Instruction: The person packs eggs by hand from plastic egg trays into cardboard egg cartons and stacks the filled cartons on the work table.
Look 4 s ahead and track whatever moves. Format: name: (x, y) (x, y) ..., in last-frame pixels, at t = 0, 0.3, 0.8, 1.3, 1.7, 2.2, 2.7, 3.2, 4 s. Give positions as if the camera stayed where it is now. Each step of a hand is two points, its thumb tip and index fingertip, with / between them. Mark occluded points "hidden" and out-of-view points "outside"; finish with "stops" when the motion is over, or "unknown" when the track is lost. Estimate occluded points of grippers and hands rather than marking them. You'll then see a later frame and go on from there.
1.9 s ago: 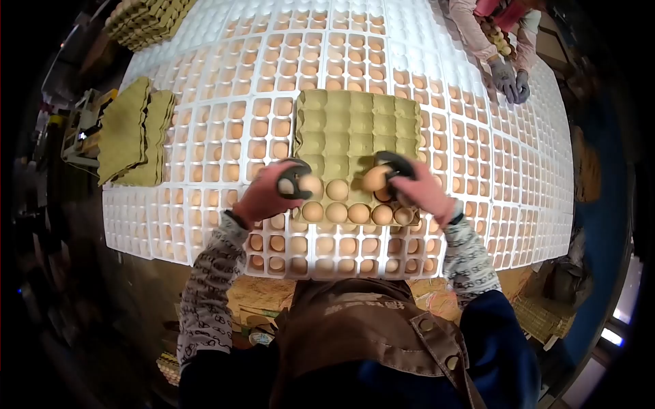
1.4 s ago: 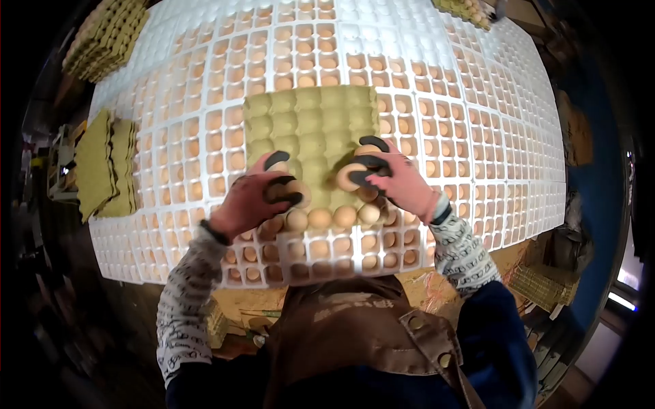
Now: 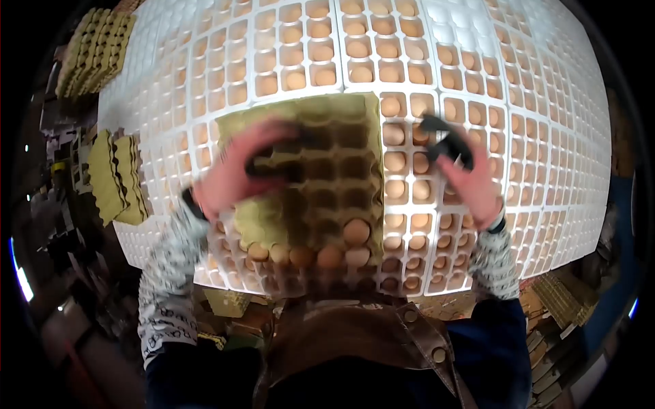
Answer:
green cardboard egg tray: (305, 179) (305, 179) (305, 179) (305, 179) (305, 179) (305, 179) (305, 179) (274, 188) (82, 188)
handful of eggs: (279, 254) (291, 247) (279, 249) (242, 250) (324, 12) outside hidden hidden hidden
handful of eggs: (348, 247) (355, 241) (375, 249) (379, 239) (444, 26) outside hidden hidden hidden
left hand: (288, 177)/(303, 130) (301, 274)/(305, 245) (270, 269)/(266, 241) (238, 277)/(241, 255) outside/(336, 7) outside outside (235, 264)/(207, 236) (85, 237)/(80, 235)
right hand: (433, 159)/(436, 120) (368, 260)/(357, 230) (363, 283)/(362, 246) (373, 263)/(372, 239) (457, 24)/(451, 32) outside (454, 22)/(449, 10) (349, 260)/(381, 211) (396, 260)/(419, 228)

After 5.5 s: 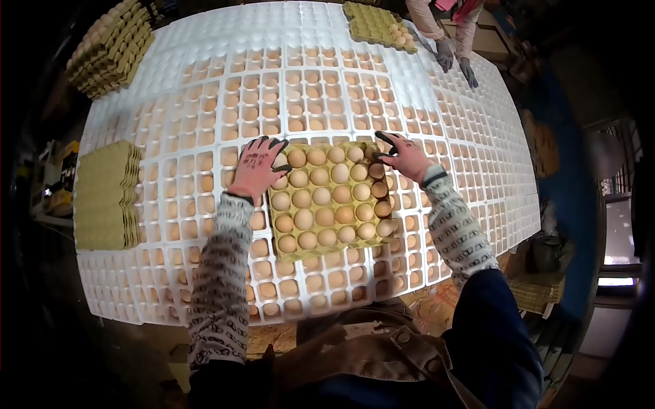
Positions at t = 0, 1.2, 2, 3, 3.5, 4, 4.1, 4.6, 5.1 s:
handful of eggs: (280, 164) (328, 127) (418, 76) hidden hidden hidden hidden hidden hidden
handful of eggs: (377, 162) (406, 127) (431, 90) hidden hidden hidden hidden hidden hidden
handful of eggs: hidden hidden hidden (321, 179) (335, 182) (404, 86) (409, 69) (407, 50) hidden
handful of eggs: hidden hidden hidden (366, 172) (368, 177) (442, 103) (435, 80) (426, 61) hidden
left hand: (281, 170)/(281, 143) (335, 124)/(332, 119) (423, 77)/(423, 72) (324, 178)/(316, 162) (344, 204)/(347, 181) (403, 74)/(407, 89) (407, 61)/(407, 72) (413, 54)/(409, 50) (374, 78)/(372, 69)
right hand: (380, 160)/(379, 137) (413, 119)/(405, 123) (426, 90)/(429, 81) (377, 166)/(365, 155) (376, 189)/(369, 175) (449, 97)/(437, 98) (440, 83)/(436, 82) (425, 61)/(422, 57) (438, 92)/(436, 83)

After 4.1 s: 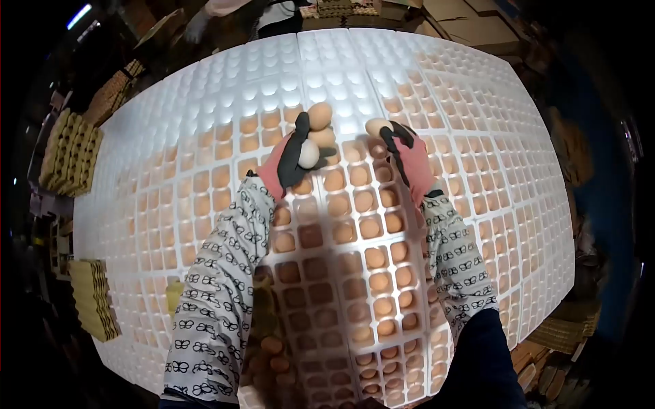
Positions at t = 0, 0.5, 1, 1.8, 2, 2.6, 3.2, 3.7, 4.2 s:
handful of eggs: (316, 135) (335, 86) hidden hidden hidden hidden hidden hidden hidden
handful of eggs: (381, 133) (376, 93) hidden hidden hidden hidden hidden hidden hidden
handful of eggs: hidden hidden hidden (207, 366) (203, 376) (183, 348) (181, 128) (163, 130) hidden
handful of eggs: hidden hidden hidden (267, 370) (265, 376) (255, 343) (226, 111) (261, 97) hidden
left hand: (302, 126)/(320, 138) (346, 89)/(341, 83) (221, 203)/(223, 182) (212, 373)/(205, 357) (205, 382)/(202, 365) (171, 343)/(191, 332) (174, 120)/(186, 122) (158, 121)/(165, 114) (138, 239)/(140, 224)
right hand: (388, 138)/(386, 135) (373, 94)/(370, 87) (378, 163)/(375, 145) (271, 372)/(265, 353) (268, 383)/(262, 359) (247, 333)/(256, 331) (223, 116)/(227, 103) (255, 98)/(259, 90) (223, 160)/(230, 145)

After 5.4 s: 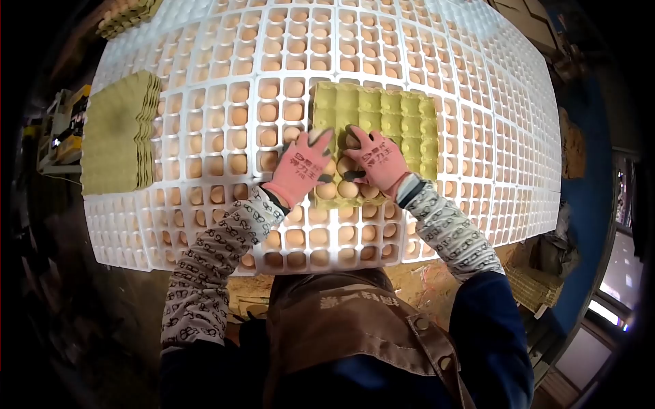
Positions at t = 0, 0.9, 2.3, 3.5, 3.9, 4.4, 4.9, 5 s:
handful of eggs: (319, 145) outside hidden hidden hidden hidden hidden hidden
handful of eggs: (350, 153) outside hidden hidden hidden hidden hidden hidden
handful of eggs: hidden hidden (346, 183) (368, 171) outside outside outside outside
handful of eggs: hidden hidden (414, 184) (447, 149) outside outside outside outside
left hand: (321, 183)/(324, 154) outside (336, 203)/(348, 177) (361, 178)/(361, 151) outside outside outside outside
right hand: (361, 175)/(351, 149) outside (429, 193)/(419, 172) (460, 131)/(432, 134) outside outside outside outside

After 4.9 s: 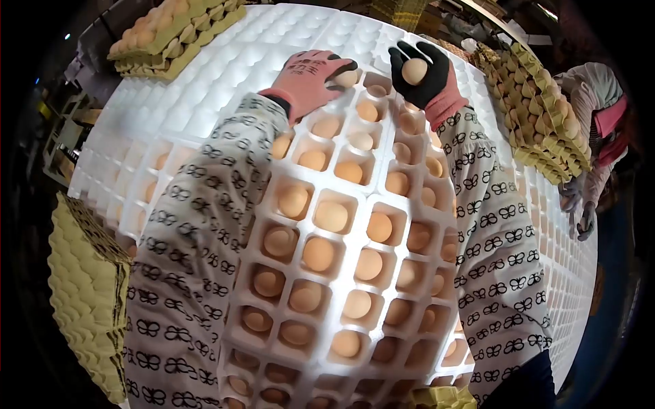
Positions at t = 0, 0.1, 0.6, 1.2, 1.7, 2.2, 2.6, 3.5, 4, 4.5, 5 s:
handful of eggs: (345, 78) (339, 63) hidden hidden hidden hidden hidden hidden hidden hidden hidden
handful of eggs: (413, 71) (411, 82) (359, 55) (386, 29) hidden hidden hidden hidden hidden hidden hidden
brown egg: hidden hidden hidden hidden hidden hidden hidden (347, 76) (356, 52) outside outside
left hand: (336, 74)/(344, 53) (332, 68)/(334, 48) (329, 147)/(317, 117) (329, 147)/(317, 117) (330, 145)/(317, 118) (327, 148)/(314, 122) (328, 148)/(313, 125) (330, 147)/(314, 124) (328, 146)/(316, 121) (322, 141)/(321, 115) outside
right hand: (401, 57)/(402, 52) (400, 74)/(401, 66) (360, 52)/(363, 52) (374, 12)/(369, 17) (407, 63)/(408, 59) (304, 63)/(323, 57) (344, 65)/(355, 57) (343, 79)/(352, 70) (370, 47)/(377, 40) outside/(476, 398) outside

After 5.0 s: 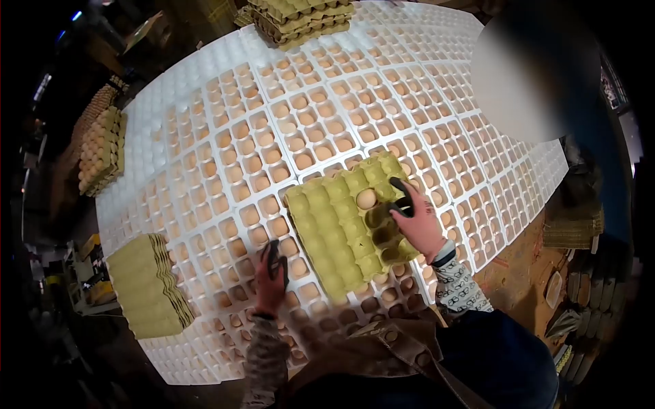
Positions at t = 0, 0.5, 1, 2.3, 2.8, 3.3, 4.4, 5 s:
green cardboard egg tray: (353, 225) (386, 171) (424, 88) stops
stack of empty cardboard trays: (149, 286) (149, 286) (149, 286) (167, 266) (205, 385) (262, 321) stops
stack of egg-filled cardboard trays: (102, 151) (102, 151) (102, 151) (102, 151) (102, 151) (102, 151) (100, 154) (82, 210)
brown egg: (366, 199) (412, 143) hidden hidden hidden hidden hidden hidden
left hand: (280, 263)/(272, 244) (314, 337)/(305, 321) (300, 390)/(288, 380) (156, 397)/(156, 393) (108, 330)/(108, 321) (87, 274)/(90, 265) (84, 170)/(91, 165) (64, 203)/(76, 193)
right hand: (394, 211)/(402, 181) (459, 192)/(455, 186) (373, 178)/(368, 168) (170, 324)/(175, 314) outside/(175, 404) (139, 327)/(148, 314) (101, 135)/(111, 130) (81, 239)/(88, 228)

